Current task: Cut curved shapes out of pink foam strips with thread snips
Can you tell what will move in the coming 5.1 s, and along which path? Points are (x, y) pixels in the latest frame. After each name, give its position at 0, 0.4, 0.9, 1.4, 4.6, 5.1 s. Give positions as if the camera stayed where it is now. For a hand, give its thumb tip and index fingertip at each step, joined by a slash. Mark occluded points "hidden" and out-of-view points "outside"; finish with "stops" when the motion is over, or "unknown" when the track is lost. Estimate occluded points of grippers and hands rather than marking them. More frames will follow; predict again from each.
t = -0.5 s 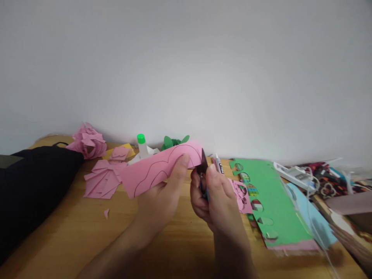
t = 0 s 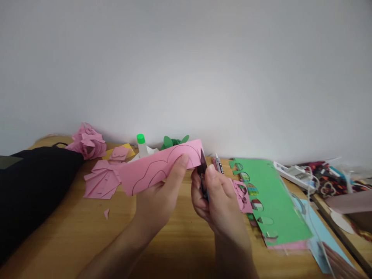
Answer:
pink foam strip with drawn curves: (162, 165) (162, 166) (163, 167) (163, 167) hidden (169, 162)
thread snips: (203, 173) (204, 174) (207, 177) (208, 177) (210, 179) (211, 180)
right hand: (203, 165)/(198, 189) (207, 166)/(199, 192) (210, 172)/(208, 199) (210, 170)/(209, 198) (211, 172)/(216, 201) (211, 174)/(216, 202)

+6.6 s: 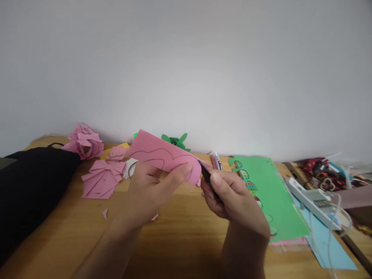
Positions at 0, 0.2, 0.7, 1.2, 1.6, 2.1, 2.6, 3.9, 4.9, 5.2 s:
pink foam strip with drawn curves: (166, 156) (167, 154) (180, 154) (191, 151) (187, 180) (178, 176) (177, 175) (181, 179) stops
thread snips: (209, 178) (208, 178) (221, 162) (226, 154) (202, 184) (206, 188) (193, 195) hidden (196, 195) (197, 195)
left hand: (189, 167)/(181, 183) (186, 163)/(186, 174) (192, 168)/(181, 185) (188, 152)/(188, 170) (191, 181)/(190, 177) (184, 179)/(184, 180) (185, 180)/(183, 187) (188, 186)/(186, 193) stops
right hand: (209, 173)/(216, 201) (209, 174)/(215, 202) (204, 168)/(207, 173) (211, 152)/(213, 162) (191, 180)/(191, 184) (209, 179)/(197, 192) (197, 182)/(190, 202) unknown

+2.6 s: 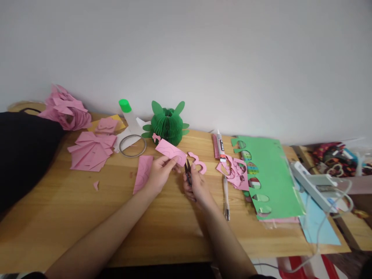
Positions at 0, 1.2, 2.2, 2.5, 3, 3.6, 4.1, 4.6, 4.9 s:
pink foam strip with drawn curves: (171, 152) (177, 157) stops
left hand: (180, 158)/(178, 164) (183, 164)/(181, 171) stops

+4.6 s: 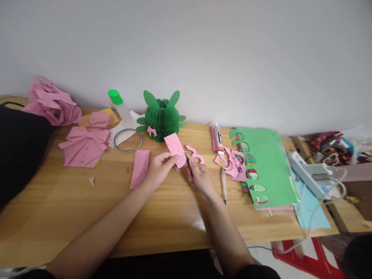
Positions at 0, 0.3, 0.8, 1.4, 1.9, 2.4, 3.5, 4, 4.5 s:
thread snips: (189, 166) (189, 166) (189, 165) (189, 165) (189, 166) hidden (189, 167) (188, 165) (200, 169)
left hand: (180, 157)/(179, 162) (179, 156)/(179, 162) (179, 157)/(178, 164) (179, 157)/(178, 162) (179, 156)/(178, 162) (180, 158)/(178, 164) (179, 157)/(177, 164) (175, 151)/(175, 151) (177, 150)/(173, 155)

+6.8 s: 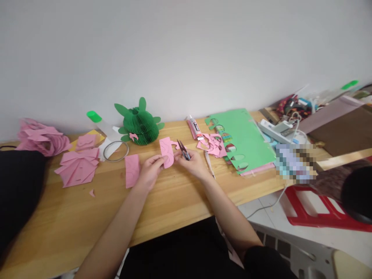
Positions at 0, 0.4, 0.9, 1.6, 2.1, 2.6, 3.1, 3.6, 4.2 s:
pink foam strip with drawn curves: (167, 152) (167, 153) (167, 154) (168, 154) (157, 151) (163, 153) stops
thread snips: (184, 151) (181, 153) (181, 154) (182, 154) (178, 160) stops
left hand: (164, 151)/(166, 149) (171, 159)/(167, 160) (171, 159)/(167, 161) (171, 162)/(167, 162) (163, 155)/(161, 157) (169, 159)/(166, 162) stops
right hand: (172, 156)/(174, 158) (172, 160)/(173, 160) (171, 162)/(174, 161) (172, 161)/(176, 162) (177, 151)/(178, 169) (174, 152)/(177, 170) (173, 153)/(178, 170) stops

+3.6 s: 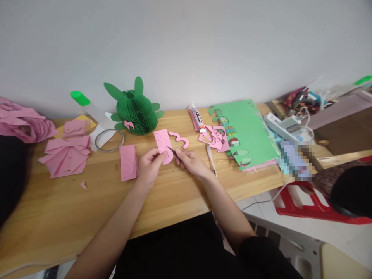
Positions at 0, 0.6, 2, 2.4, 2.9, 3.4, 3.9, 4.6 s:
right hand: (173, 147)/(179, 165) (174, 148)/(180, 165) (174, 151)/(182, 166) (174, 152)/(184, 166) (173, 153)/(185, 167) (173, 153)/(186, 167) (173, 155)/(187, 167) (180, 147)/(183, 164)

